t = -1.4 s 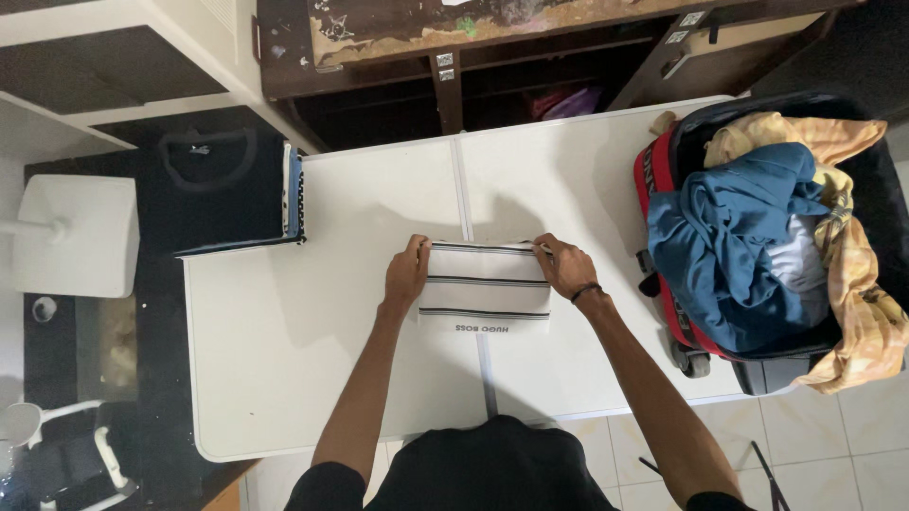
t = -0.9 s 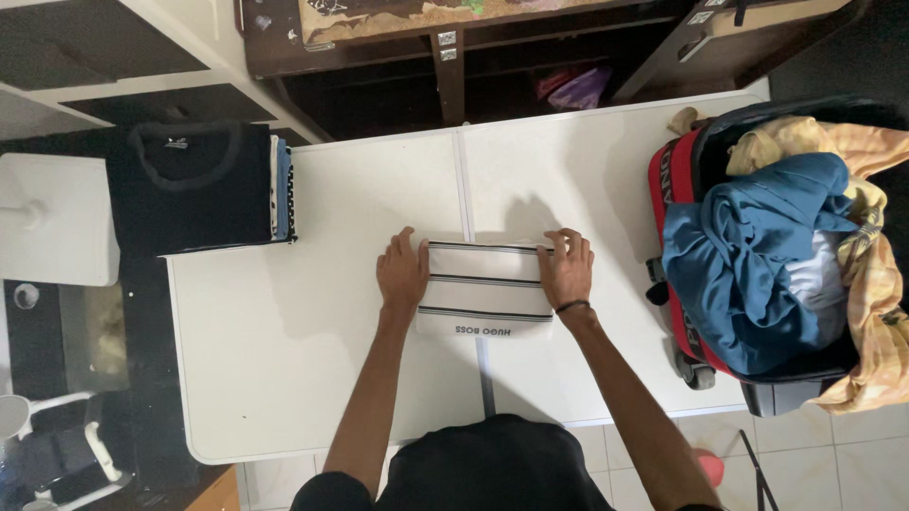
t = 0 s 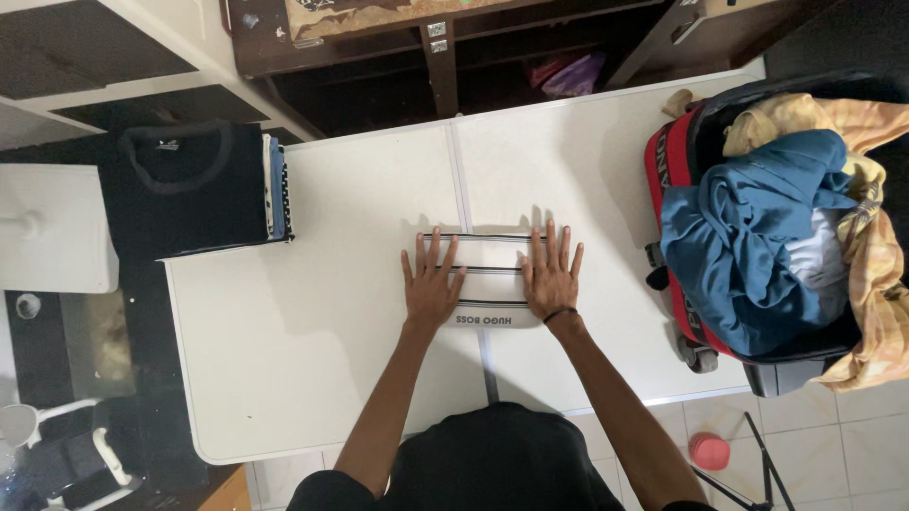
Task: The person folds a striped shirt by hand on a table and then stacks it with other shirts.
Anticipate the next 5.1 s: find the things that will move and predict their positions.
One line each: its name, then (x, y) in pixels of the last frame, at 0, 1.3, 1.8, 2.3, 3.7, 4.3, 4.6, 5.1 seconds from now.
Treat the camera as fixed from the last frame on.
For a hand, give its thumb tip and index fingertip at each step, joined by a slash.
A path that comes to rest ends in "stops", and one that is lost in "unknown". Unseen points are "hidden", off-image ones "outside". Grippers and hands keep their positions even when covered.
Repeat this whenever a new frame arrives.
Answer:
white striped shirt: (487, 280) (481, 281) (481, 282) (480, 290) (488, 311) (487, 301) stops
left hand: (462, 269)/(454, 238) (467, 311)/(464, 281) (433, 317)/(423, 287) (444, 352)/(440, 333) (514, 385)/(518, 359) (485, 289)/(489, 260) (478, 288)/(477, 258) (452, 299)/(443, 268)
right hand: (526, 259)/(537, 229) (487, 307)/(499, 273) (525, 307)/(539, 277) (507, 339)/(508, 313) (503, 277)/(485, 268) (500, 293)/(506, 265) (495, 288)/(505, 256) (531, 295)/(559, 268)

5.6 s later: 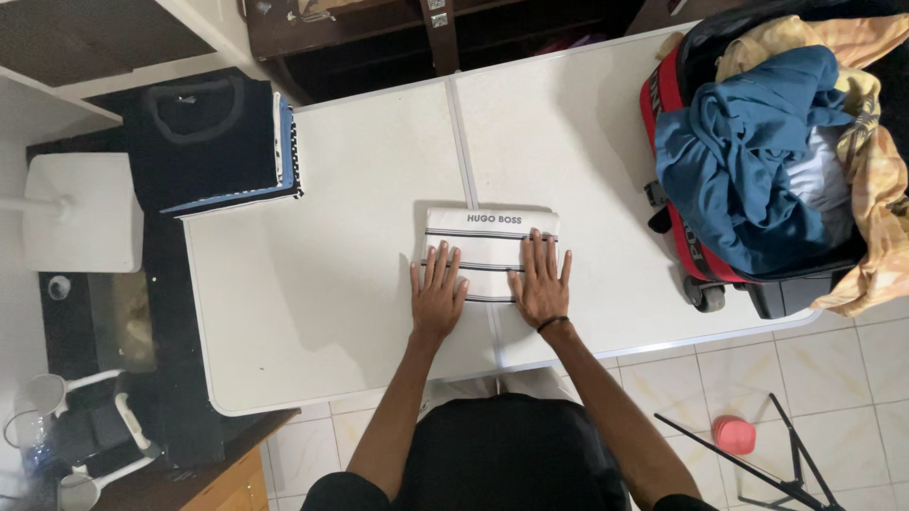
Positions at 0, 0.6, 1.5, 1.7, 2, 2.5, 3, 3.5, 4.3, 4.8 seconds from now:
white striped shirt: (491, 255) (513, 264) (507, 271) stops
left hand: (464, 281)/(455, 251) (478, 296)/(479, 267) (507, 300)/(510, 273) (498, 270)/(502, 242) (495, 268)/(493, 234) (469, 263)/(458, 232) (500, 265)/(497, 231) (457, 265)/(447, 232) (467, 310)/(454, 279) (441, 309)/(429, 299)
right hand: (512, 272)/(528, 239) (499, 278)/(513, 251) (515, 242)/(505, 233) (506, 267)/(517, 237) (513, 265)/(528, 234) (546, 258)/(563, 229) (515, 261)/(528, 229) (556, 263)/(576, 234) (544, 296)/(556, 264) (519, 315)/(523, 281)

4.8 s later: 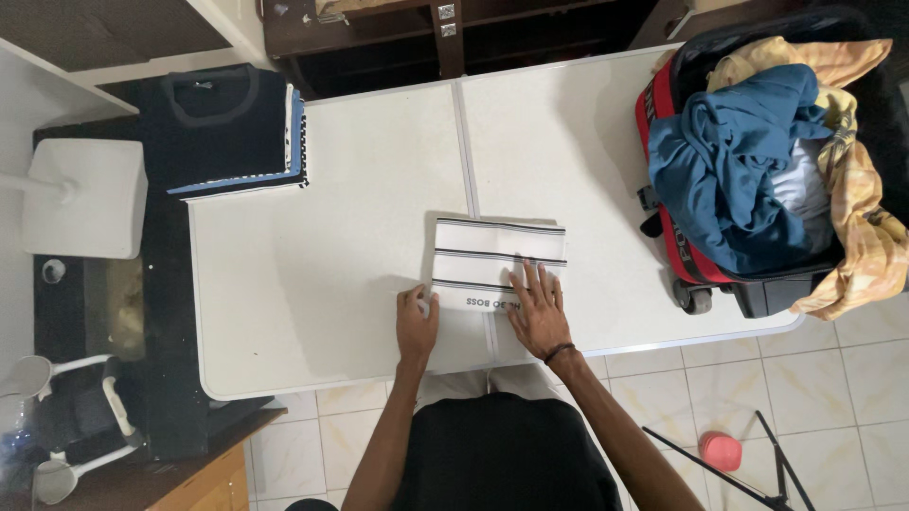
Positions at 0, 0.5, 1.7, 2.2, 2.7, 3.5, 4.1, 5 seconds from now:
white striped shirt: (498, 265) (497, 269) (441, 191) (435, 219) (442, 240) (446, 245) (442, 243) (440, 241)
left hand: (435, 298)/(423, 289) (435, 295)/(434, 296) (398, 244)/(397, 216) (395, 257)/(409, 234) (398, 271)/(391, 244) (382, 207)/(379, 208) (420, 241)/(405, 214) (439, 251)/(423, 222)
right hand: (511, 307)/(515, 274) (461, 320)/(460, 277) (452, 181)/(468, 134) (481, 242)/(489, 213) (499, 250)/(504, 245) (495, 200)/(502, 197) (458, 237)/(464, 205) (447, 249)/(461, 214)

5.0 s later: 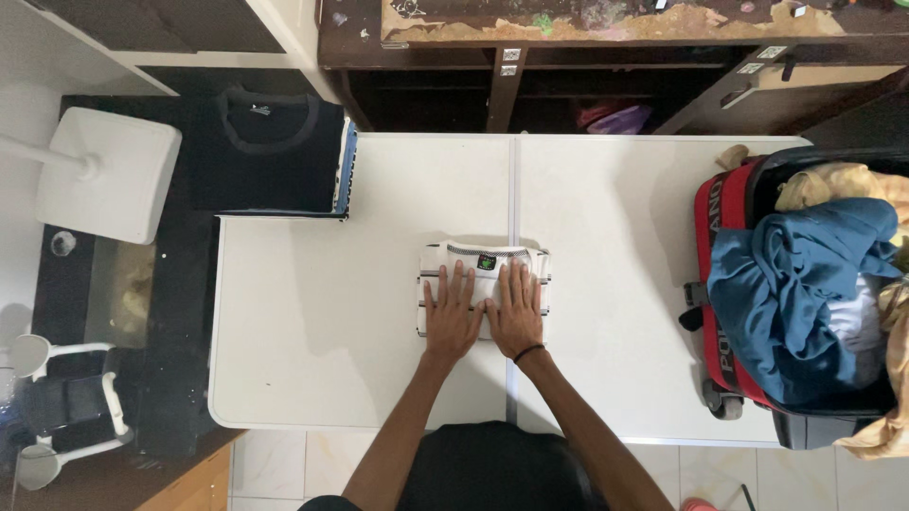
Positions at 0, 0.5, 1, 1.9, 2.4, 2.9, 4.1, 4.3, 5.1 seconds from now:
left hand: (481, 302)/(469, 270) (459, 301)/(440, 268) (467, 324)/(453, 293) (430, 329)/(409, 304) (423, 329)/(418, 327) (421, 323)/(412, 322) (504, 359)/(506, 328) (503, 362)/(504, 331) (450, 350)/(429, 321)
right hand: (488, 301)/(507, 267) (489, 300)/(508, 265) (475, 292)/(483, 259) (529, 324)/(542, 291) (510, 349)/(519, 314) (534, 328)/(550, 307) (522, 290)/(538, 258) (530, 279)/(547, 250) (425, 290)/(426, 255)

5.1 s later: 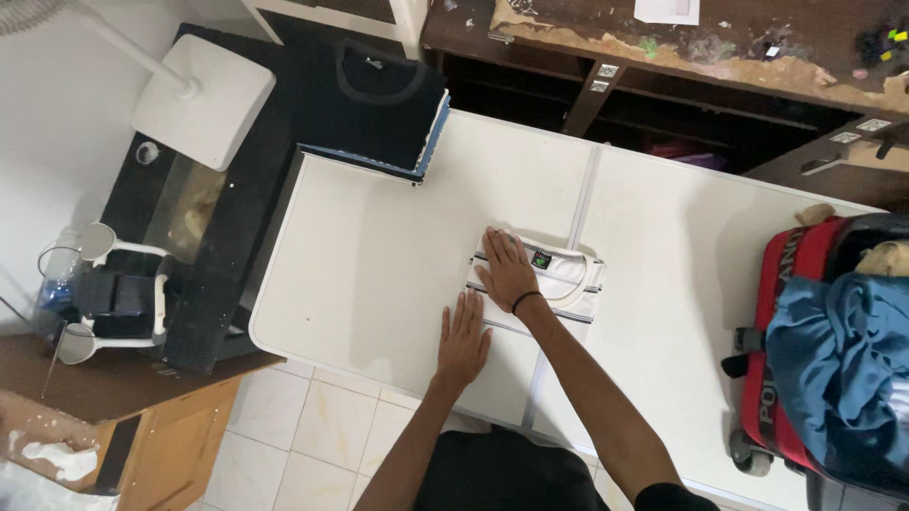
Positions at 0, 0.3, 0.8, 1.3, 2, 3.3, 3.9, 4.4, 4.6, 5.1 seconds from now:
white striped shirt: (534, 285) (535, 286) (535, 289) (541, 290) (537, 292) (433, 255) (378, 105) (390, 116) stops
left hand: (489, 330)/(477, 296) (486, 330)/(476, 298) (494, 325)/(483, 294) (511, 326)/(509, 294) (501, 318)/(487, 285) (376, 250)/(380, 241) (319, 95)/(330, 88) (333, 105)/(342, 104) (331, 106)/(340, 106) (327, 104)/(327, 101)
right hand: (479, 267)/(488, 234) (477, 260)/(491, 228) (508, 330)/(519, 293) (566, 330)/(588, 299) (567, 324)/(597, 299) (481, 246)/(486, 248) (426, 91)/(433, 96) (437, 105)/(445, 110) (440, 110)/(445, 116) (437, 113)/(449, 117)

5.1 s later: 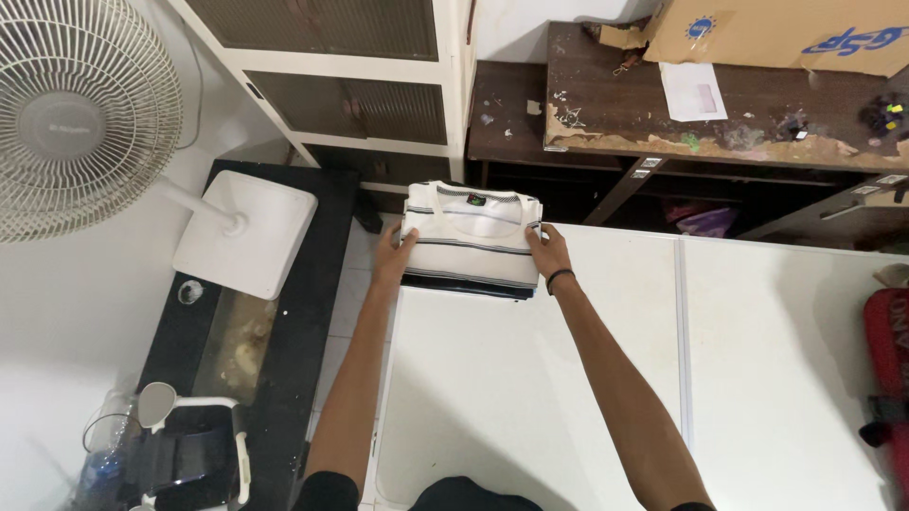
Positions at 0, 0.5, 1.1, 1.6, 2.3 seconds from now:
left hand: (415, 232)/(407, 225) (458, 245)/(445, 213) (458, 245)/(447, 214) (459, 249)/(447, 217) (458, 261)/(449, 230)
right hand: (526, 229)/(531, 227) (470, 246)/(493, 213) (474, 248)/(494, 217) (474, 250)/(493, 217) (485, 263)/(494, 229)

